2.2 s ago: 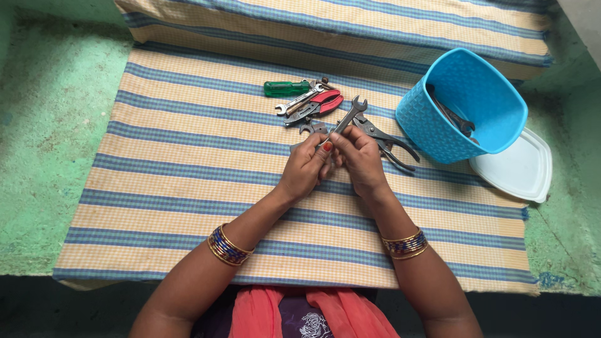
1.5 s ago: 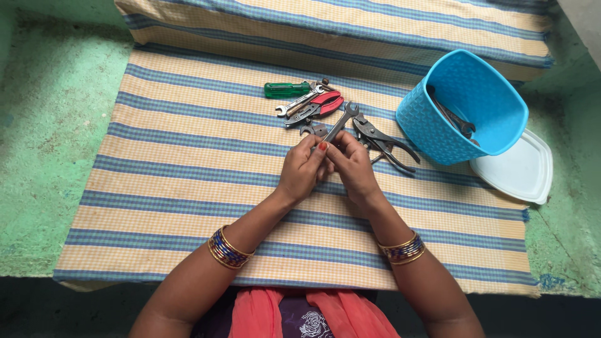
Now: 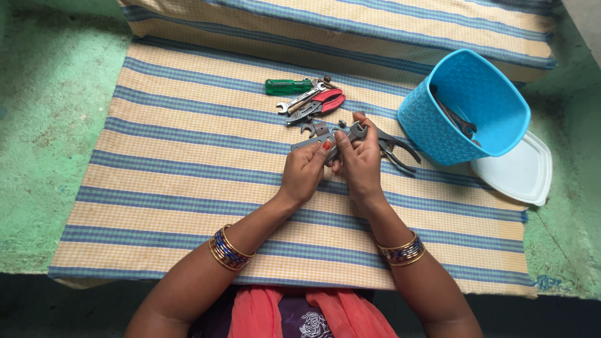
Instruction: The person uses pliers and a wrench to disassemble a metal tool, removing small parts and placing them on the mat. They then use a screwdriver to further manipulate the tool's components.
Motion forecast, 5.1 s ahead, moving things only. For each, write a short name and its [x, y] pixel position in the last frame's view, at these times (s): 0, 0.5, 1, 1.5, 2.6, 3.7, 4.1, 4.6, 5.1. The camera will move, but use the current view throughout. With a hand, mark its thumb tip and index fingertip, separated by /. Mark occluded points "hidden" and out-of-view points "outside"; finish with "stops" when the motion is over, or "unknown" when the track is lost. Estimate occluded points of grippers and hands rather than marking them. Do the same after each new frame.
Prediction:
dark steel open-ended wrench: [339, 146] [325, 136] [461, 101] [453, 121] stops
flat black spanner with holes: hidden [344, 139] [344, 139] [344, 139] [339, 141] [331, 146] [329, 145] [331, 142] [336, 156]
left hand: [327, 143]/[332, 165] [309, 130]/[312, 133] [329, 144]/[331, 156] [330, 149]/[330, 162] [322, 147]/[323, 153] [330, 154]/[336, 153] [330, 157]/[333, 149] [325, 144]/[327, 153] [341, 167]/[336, 163]
right hand: [341, 134]/[354, 116] [313, 160]/[314, 152] [444, 116]/[439, 105] [457, 130]/[463, 126] [343, 146]/[347, 138] [343, 136]/[347, 123] [332, 146]/[343, 124] [345, 133]/[342, 140] [356, 131]/[347, 147]

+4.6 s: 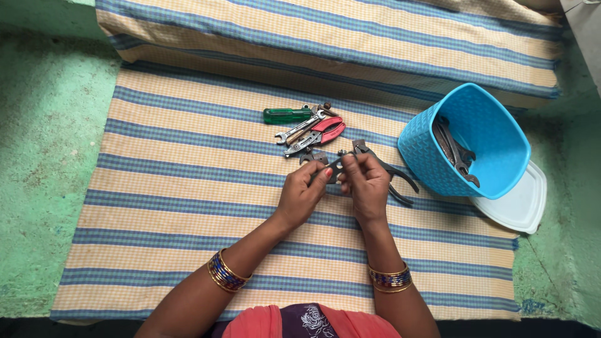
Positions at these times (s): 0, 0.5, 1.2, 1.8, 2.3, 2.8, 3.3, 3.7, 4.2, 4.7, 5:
flat black spanner with holes: [334, 168] [340, 182] [339, 174] [333, 167] [339, 174] [336, 174] [337, 171] [336, 168] [340, 175] [337, 170] [347, 171]
left hand: [329, 171]/[331, 179] [345, 194]/[339, 189] [336, 177]/[336, 183] [327, 179]/[335, 177] [336, 180]/[341, 179] [336, 182]/[338, 171] [332, 173]/[337, 180] [330, 173]/[337, 178] [335, 176]/[336, 180] [333, 171]/[333, 175] [345, 180]/[343, 178]
right hand: [349, 158]/[346, 164] [360, 156]/[351, 171] [356, 159]/[344, 173] [332, 174]/[344, 146] [356, 156]/[349, 154] [344, 162]/[352, 147] [352, 159]/[350, 153] [338, 168]/[342, 151] [360, 153]/[342, 160] [348, 159]/[342, 153] [365, 150]/[349, 159]

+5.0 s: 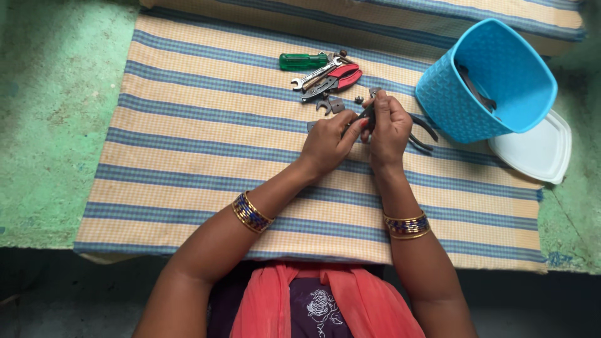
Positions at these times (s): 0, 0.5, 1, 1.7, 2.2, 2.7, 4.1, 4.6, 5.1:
flat black spanner with holes: [364, 115] [349, 119] [356, 113] [352, 116] [354, 122] [350, 119] [346, 110] [352, 114] [358, 118]
left hand: [363, 121]/[360, 123] [346, 123]/[346, 120] [344, 121]/[346, 122] [344, 115]/[350, 124] [357, 134]/[355, 133] [351, 126]/[351, 132] [339, 108]/[342, 121] [348, 117]/[352, 120] [353, 122]/[353, 131]
right hand: [382, 94]/[367, 105] [368, 102]/[365, 98] [353, 116]/[371, 87] [354, 113]/[362, 92] [372, 95]/[361, 96] [356, 106]/[359, 96] [344, 116]/[356, 93] [357, 105]/[367, 92] [375, 97]/[370, 101]

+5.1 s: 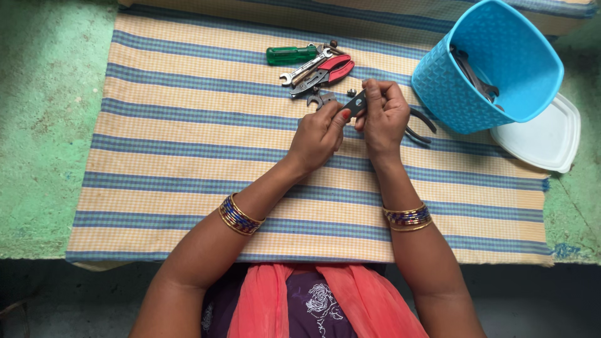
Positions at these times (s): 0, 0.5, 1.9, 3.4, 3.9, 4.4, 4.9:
left hand: [347, 112]/[348, 122] [340, 109]/[342, 110] [341, 112]/[340, 111] [351, 118]/[351, 118] [343, 111]/[346, 114] [343, 110]/[344, 113] [354, 123]/[355, 126]
right hand: [370, 84]/[365, 88] [352, 97]/[356, 84] [351, 94]/[369, 74] [369, 86]/[374, 79] [344, 99]/[362, 74] [356, 90]/[364, 74] [382, 82]/[373, 92]

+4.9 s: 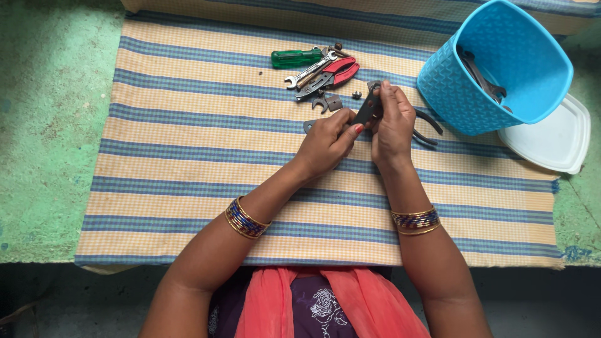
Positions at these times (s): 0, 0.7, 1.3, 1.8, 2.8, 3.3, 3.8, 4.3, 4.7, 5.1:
flat black spanner with holes: [362, 115] [358, 110] [362, 112] [362, 113] [356, 105] [346, 95] [342, 98] [350, 106] [348, 103] [356, 111]
left hand: [359, 125]/[360, 128] [352, 120]/[354, 125] [356, 123]/[358, 127] [357, 123]/[356, 129] [349, 115]/[347, 122] [336, 104]/[332, 103] [334, 97]/[332, 107] [348, 118]/[348, 126] [344, 113]/[349, 122] [352, 120]/[355, 128]
right hand: [388, 84]/[378, 94] [377, 88]/[370, 94] [379, 86]/[368, 92] [381, 85]/[373, 88] [380, 85]/[374, 91] [346, 100]/[345, 104] [357, 97]/[354, 99] [354, 94]/[355, 103] [352, 96]/[349, 107] [379, 82]/[369, 87]

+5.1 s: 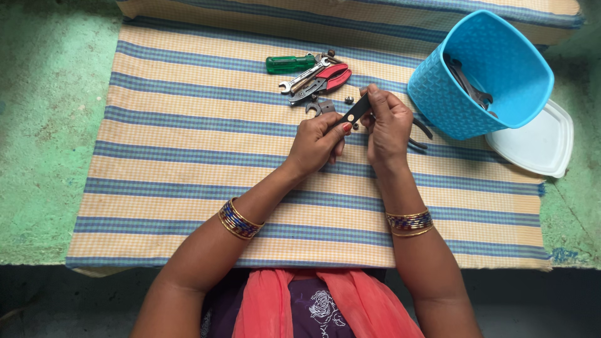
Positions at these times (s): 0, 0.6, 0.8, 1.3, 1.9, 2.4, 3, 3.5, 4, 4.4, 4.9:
flat black spanner with holes: [351, 116] [348, 112] [341, 106] [345, 111] [344, 110] [348, 114] [354, 117] [340, 106] [353, 117] [349, 113] [344, 109]
left hand: [347, 125]/[350, 133] [344, 120]/[346, 130] [338, 115]/[344, 122] [343, 119]/[345, 128] [342, 117]/[345, 127] [346, 120]/[345, 131] [350, 125]/[347, 137] [337, 113]/[343, 119] [351, 126]/[350, 137] [346, 121]/[346, 131] [342, 116]/[345, 120]
right hand: [373, 88]/[364, 94] [370, 91]/[364, 99] [343, 105]/[342, 111] [362, 95]/[354, 103] [353, 99]/[349, 107] [371, 89]/[365, 96] [390, 83]/[375, 96] [352, 102]/[349, 104] [372, 92]/[368, 98] [359, 97]/[353, 103] [348, 105]/[343, 117]

